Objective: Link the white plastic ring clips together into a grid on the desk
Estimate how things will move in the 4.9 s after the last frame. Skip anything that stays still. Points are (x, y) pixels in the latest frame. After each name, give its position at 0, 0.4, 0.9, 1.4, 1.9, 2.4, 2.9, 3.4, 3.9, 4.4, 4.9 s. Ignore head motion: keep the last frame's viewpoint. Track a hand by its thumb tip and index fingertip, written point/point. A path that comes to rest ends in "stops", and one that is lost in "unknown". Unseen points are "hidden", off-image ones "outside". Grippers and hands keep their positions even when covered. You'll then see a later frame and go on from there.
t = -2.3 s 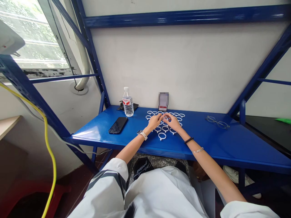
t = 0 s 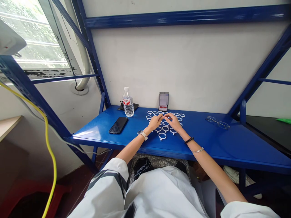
left hand: (164, 116)/(163, 120) (164, 116)/(163, 120) (164, 116)/(162, 120) (164, 116)/(162, 121) (164, 116)/(162, 121) (164, 116)/(162, 122) (164, 116)/(162, 122) (165, 116)/(162, 122) (164, 116)/(162, 121) (169, 121)/(166, 120) (169, 123)/(166, 126)
right hand: (165, 117)/(164, 117) (165, 117)/(164, 117) (164, 117)/(164, 118) (164, 117)/(164, 120) (164, 117)/(166, 122) (164, 118)/(166, 123) (164, 118)/(166, 122) (164, 118)/(166, 122) (164, 117)/(166, 120) (166, 116)/(168, 119) (167, 121)/(169, 124)

